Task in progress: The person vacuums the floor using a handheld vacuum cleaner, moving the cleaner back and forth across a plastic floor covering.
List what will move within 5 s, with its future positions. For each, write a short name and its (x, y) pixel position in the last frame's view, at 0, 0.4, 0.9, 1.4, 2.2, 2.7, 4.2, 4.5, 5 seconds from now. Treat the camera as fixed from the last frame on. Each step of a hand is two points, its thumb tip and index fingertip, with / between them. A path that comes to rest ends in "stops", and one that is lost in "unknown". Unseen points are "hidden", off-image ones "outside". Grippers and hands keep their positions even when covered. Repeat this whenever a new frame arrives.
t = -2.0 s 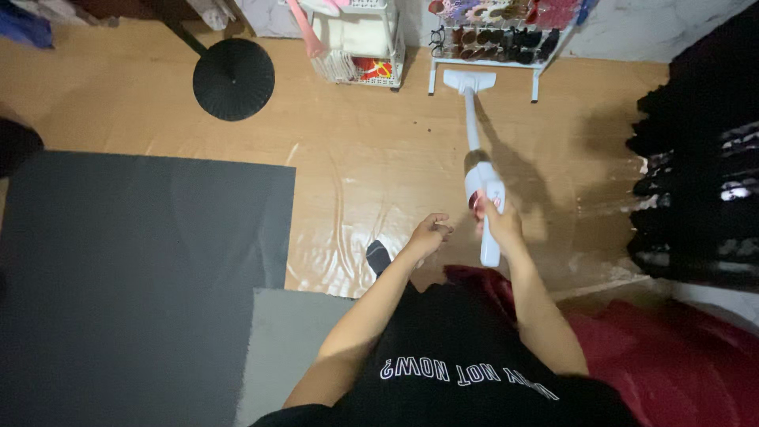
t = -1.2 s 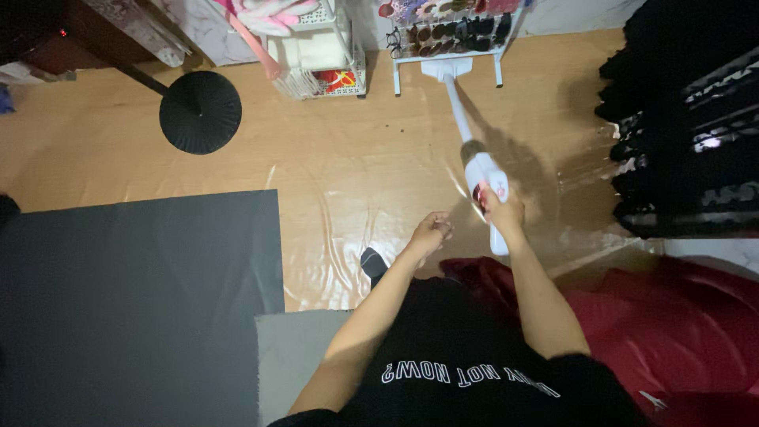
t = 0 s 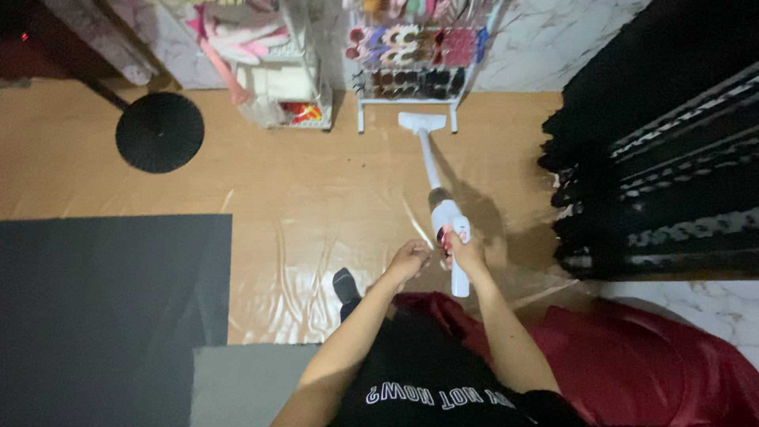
white stick vacuum cleaner: (441, 202) (445, 179) (445, 196) (451, 204) (446, 229) (438, 193) (371, 255) (384, 219) (383, 259)
left hand: (427, 253)/(427, 245) (428, 250)/(428, 242) (428, 246)/(428, 239) (425, 246)/(421, 235) (420, 257)/(420, 246) (413, 260)/(413, 251) (376, 289)/(384, 290) (387, 252)/(383, 237) (392, 297)/(400, 302)
right hand: (447, 232)/(446, 244) (448, 203)/(450, 211) (451, 221)/(451, 234) (455, 231)/(456, 248) (448, 251)/(448, 268) (439, 214)/(441, 230) (403, 285)/(395, 290) (400, 296)/(397, 301) (396, 284)/(396, 288)

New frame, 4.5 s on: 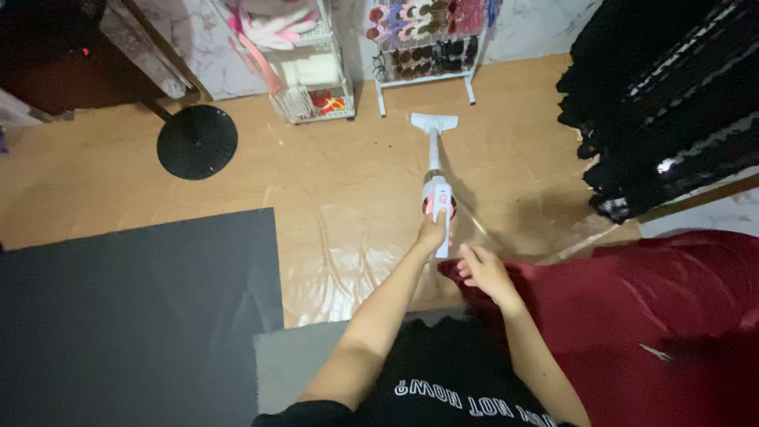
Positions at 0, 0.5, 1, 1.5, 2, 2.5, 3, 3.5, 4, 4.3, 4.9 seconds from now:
white stick vacuum cleaner: (435, 181) (440, 219) (440, 212) (437, 193) (449, 217) (439, 202) (439, 194) (442, 208) (429, 205) (427, 219) (429, 225)
left hand: (443, 212)/(435, 200) (454, 253)/(461, 259) (457, 241)/(449, 242) (455, 219)/(433, 214) (429, 244)/(430, 247) (427, 246)/(430, 247) (426, 253)/(430, 255) (423, 251)/(428, 254) (420, 257)/(424, 260) (413, 255)/(417, 257) (409, 253)/(413, 256)
right hand: (464, 248)/(460, 256) (457, 239)/(455, 246) (460, 238)/(454, 248) (451, 207)/(443, 213) (455, 247)/(458, 253) (445, 227)/(450, 241) (443, 221)/(447, 233) (451, 243)/(456, 250) (438, 239)/(442, 245) (441, 257)/(446, 263) (444, 251)/(447, 259)

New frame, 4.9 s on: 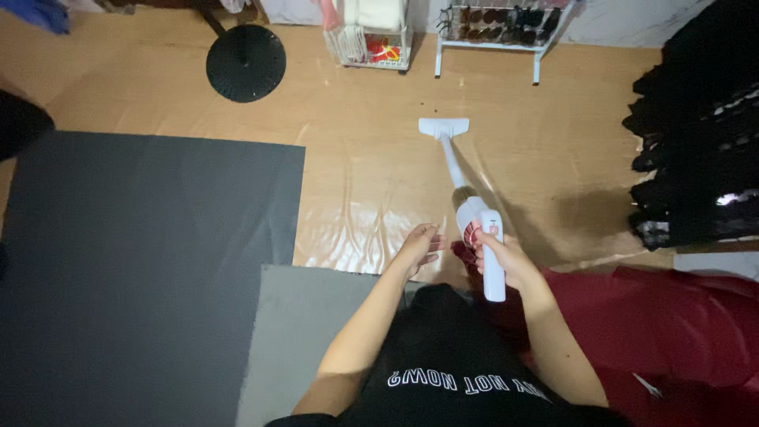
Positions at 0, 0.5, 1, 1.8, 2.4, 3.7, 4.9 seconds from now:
white stick vacuum cleaner: (466, 202) (464, 181) (471, 206) (488, 205) (510, 204) (510, 173) (543, 188)
left hand: (436, 225)/(439, 229) (439, 229)/(442, 233) (447, 232)/(450, 234) (463, 231)/(466, 235) (473, 234)/(475, 237) (467, 239)/(469, 243) (491, 226)/(492, 230)
right hand: (476, 234)/(477, 242) (464, 220)/(465, 223) (471, 248)/(472, 251) (485, 245)/(486, 249) (509, 237)/(508, 247) (499, 208)/(499, 217) (542, 228)/(544, 232)

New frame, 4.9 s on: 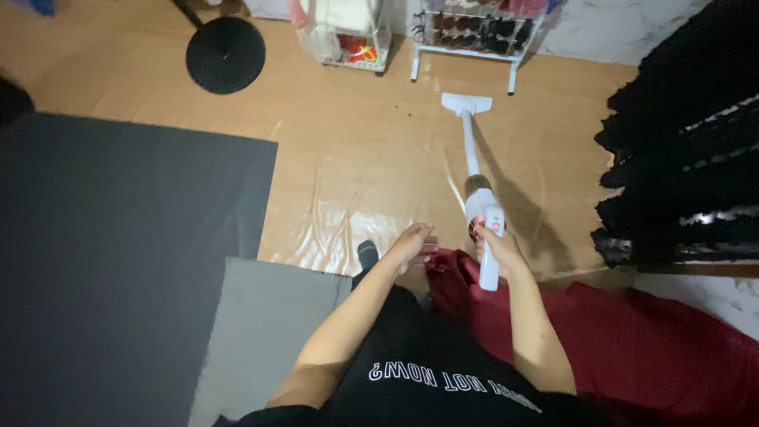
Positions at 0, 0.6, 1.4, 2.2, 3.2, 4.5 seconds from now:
white stick vacuum cleaner: (478, 190) (477, 142) (479, 138) (468, 147) (504, 129) (496, 160)
left hand: (430, 226)/(434, 230) (413, 184)/(415, 188) (428, 187)/(432, 190) (423, 192)/(426, 195) (456, 196)/(458, 200) (466, 196)/(467, 201)
right hand: (476, 228)/(478, 232) (465, 182)/(466, 186) (479, 177)/(480, 183) (467, 185)/(471, 192) (500, 158)/(499, 171) (488, 202)/(488, 207)

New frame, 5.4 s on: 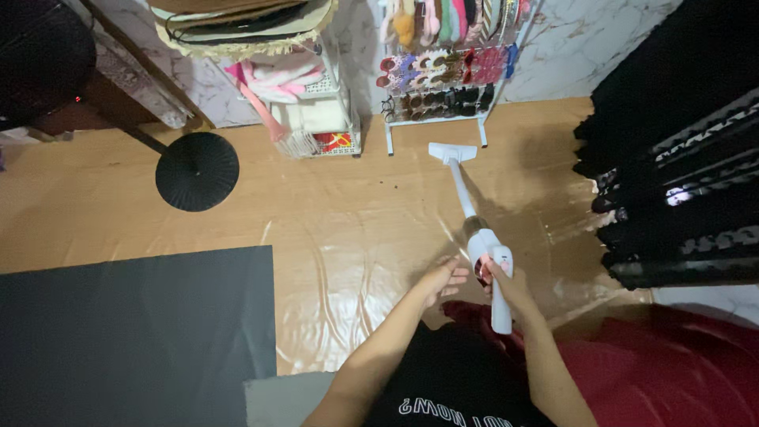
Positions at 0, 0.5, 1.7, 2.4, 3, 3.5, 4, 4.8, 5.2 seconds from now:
white stick vacuum cleaner: (477, 231) (480, 250) (471, 276) (439, 294) (433, 273) (419, 260) (425, 278) (417, 274) (423, 278)
left hand: (458, 258)/(462, 260) (458, 280)/(461, 281) (443, 308)/(450, 312) (425, 309)/(432, 310) (420, 309)/(425, 312) (418, 306)/(423, 305) (420, 301)/(426, 304) (417, 302)/(421, 300) (413, 307)/(418, 306)
right hand: (488, 263)/(488, 272) (494, 281)/(493, 292) (481, 305)/(483, 320) (450, 324)/(456, 340) (442, 300)/(446, 316) (427, 289)/(431, 305) (434, 307)/(440, 323) (427, 300)/(426, 301) (431, 309)/(432, 307)

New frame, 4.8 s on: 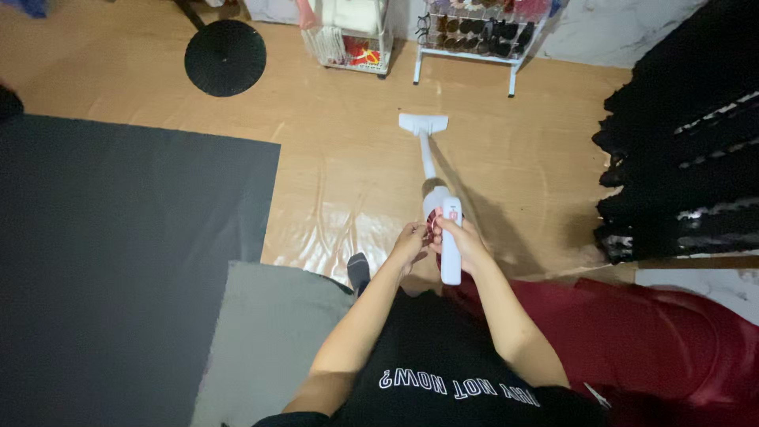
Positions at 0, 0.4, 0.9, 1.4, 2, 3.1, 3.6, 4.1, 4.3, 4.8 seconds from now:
white stick vacuum cleaner: (435, 192) (440, 198) (434, 177) (430, 217) (441, 183) (481, 215) (514, 173) (524, 215) (528, 197) (504, 217)
left hand: (424, 226)/(426, 226) (418, 231)/(422, 231) (413, 232)/(417, 233) (410, 231)/(414, 234) (406, 237)/(410, 238) (444, 213)/(448, 217) (434, 215)/(436, 218) (487, 223)/(487, 225) (492, 224)/(491, 227) (464, 228)/(465, 230)
right hand: (440, 220)/(437, 221) (442, 229)/(442, 228) (430, 207)/(432, 210) (425, 256)/(426, 253) (433, 216)/(434, 219) (475, 250)/(475, 250) (503, 190)/(502, 202) (516, 252)/(514, 257) (513, 229)/(510, 234) (491, 252)/(491, 259)

